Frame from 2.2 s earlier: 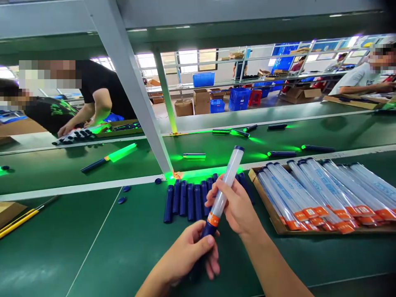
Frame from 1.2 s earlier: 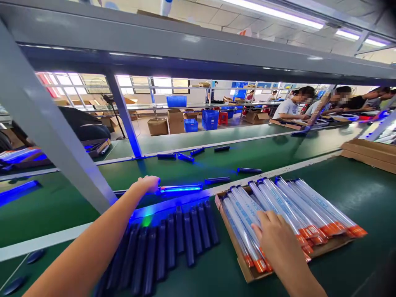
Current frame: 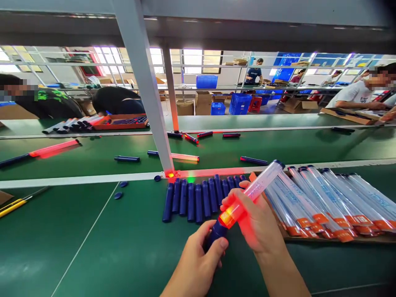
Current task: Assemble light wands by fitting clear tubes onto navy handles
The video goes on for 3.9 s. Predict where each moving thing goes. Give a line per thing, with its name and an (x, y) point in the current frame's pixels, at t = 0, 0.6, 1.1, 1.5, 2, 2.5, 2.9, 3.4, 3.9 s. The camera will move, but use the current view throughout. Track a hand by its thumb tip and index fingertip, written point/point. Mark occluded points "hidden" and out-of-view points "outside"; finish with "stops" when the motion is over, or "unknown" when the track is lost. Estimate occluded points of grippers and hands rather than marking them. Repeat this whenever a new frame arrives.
clear tube with orange collar: (252, 193) (238, 198) (243, 197) (277, 195) (260, 193) (263, 197) (277, 201) (269, 201) (253, 198)
navy handle: (213, 237) (209, 245) (220, 250) (222, 240) (224, 246) (228, 247) (225, 243) stops
left hand: (227, 237)/(225, 226) (220, 248)/(224, 230) (232, 247)/(234, 257) (234, 238)/(236, 235) (240, 251)/(243, 238) (236, 241)/(241, 251) (238, 235)/(242, 255) (240, 239)/(242, 263) (242, 241)/(243, 265)
right hand: (237, 188)/(242, 184) (232, 193)/(240, 193) (237, 197)/(245, 195) (257, 192)/(268, 192) (245, 193)/(253, 191) (254, 192)/(261, 191) (267, 200)/(275, 201) (259, 201)/(266, 201) (248, 202)/(255, 201)

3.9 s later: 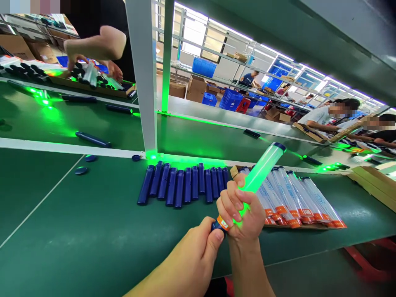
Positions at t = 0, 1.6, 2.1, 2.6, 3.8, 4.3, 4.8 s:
clear tube with orange collar: (251, 186) (249, 120) (208, 83) stops
navy handle: (214, 230) (215, 171) (201, 103) stops
bunch of navy handles: (184, 184) (184, 184) (189, 184) (205, 147) (14, 116) stops
navy handle: hidden hidden (308, 140) (308, 140) (308, 140) (243, 141) (185, 232)
left hand: (222, 227)/(219, 249) (207, 182)/(193, 174) (170, 193)/(162, 169) (192, 155)/(189, 144) (242, 147)/(242, 142) (234, 141)/(230, 142) (197, 225)/(198, 217)

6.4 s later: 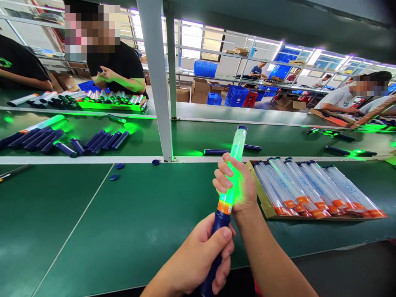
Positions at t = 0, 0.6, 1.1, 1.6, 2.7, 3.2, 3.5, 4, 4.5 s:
clear tube with orange collar: (232, 170) (231, 168) (238, 142) (236, 161) (221, 115) (229, 118) stops
navy handle: (215, 247) (200, 239) (197, 231) (194, 226) (181, 149) (148, 147) stops
clear tube with orange collar: hidden hidden hidden hidden hidden (287, 174) (316, 159) (287, 158) (244, 161)
navy handle: hidden (334, 144) (334, 144) (334, 144) (334, 144) (334, 144) (287, 127) (254, 173) (219, 205)
left hand: (230, 226)/(230, 235) (211, 209)/(213, 209) (224, 157)/(221, 159) (234, 220)/(222, 229) (200, 144)/(196, 144) (252, 142)/(252, 136) (262, 147)/(261, 144) (242, 178)/(239, 185) (224, 209)/(226, 205)
right hand: (228, 159)/(231, 163) (216, 168)/(218, 172) (188, 192)/(193, 156) (229, 150)/(228, 163) (250, 160)/(255, 152) (290, 178)/(288, 173) (323, 162)/(310, 160) (273, 156)/(274, 154) (229, 162)/(235, 165)

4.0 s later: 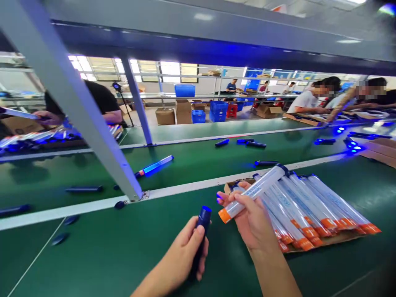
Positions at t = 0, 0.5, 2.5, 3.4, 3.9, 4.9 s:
clear tube with orange collar: (252, 193) (199, 209) (195, 210) (155, 162) stops
navy handle: (200, 239) outside (153, 261) (127, 176) stops
navy handle: hidden (222, 182) (222, 182) (175, 181) outside outside
left hand: (207, 226)/(210, 231) (185, 281)/(192, 270) (176, 248)/(172, 238) (164, 188)/(166, 180) (168, 288)/(178, 262) outside
right hand: (236, 193)/(240, 187) (182, 213)/(192, 215) (179, 200)/(183, 206) unknown

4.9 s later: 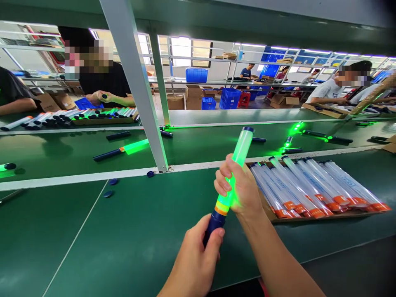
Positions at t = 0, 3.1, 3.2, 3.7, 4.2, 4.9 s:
clear tube with orange collar: (234, 171) hidden hidden (103, 149) stops
navy handle: (212, 233) (137, 138) stops
clear tube with orange collar: hidden hidden hidden (268, 183) (224, 186) (216, 176)
navy handle: hidden (200, 156) (193, 179) (182, 247) (190, 245) (192, 272)
left hand: (224, 228)/(224, 236) (184, 149)/(186, 148) (179, 164)/(184, 164) (198, 225)/(199, 216) (210, 236)/(213, 228) (203, 233)/(222, 236)

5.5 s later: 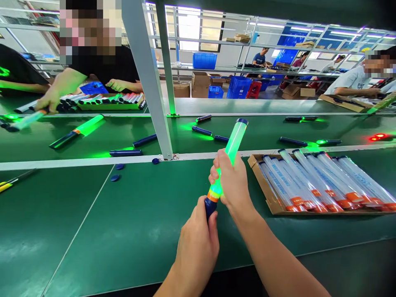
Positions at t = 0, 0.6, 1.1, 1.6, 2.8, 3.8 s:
clear tube with orange collar: (227, 160) (215, 161) (206, 161) (224, 166) (187, 115) (187, 115)
navy handle: (209, 213) (209, 217) (210, 221) (219, 210) (175, 125) (175, 125)
clear tube with orange collar: hidden hidden hidden hidden (296, 160) (226, 170)
navy handle: (293, 142) (293, 142) (293, 142) (293, 142) (226, 146) (208, 231)

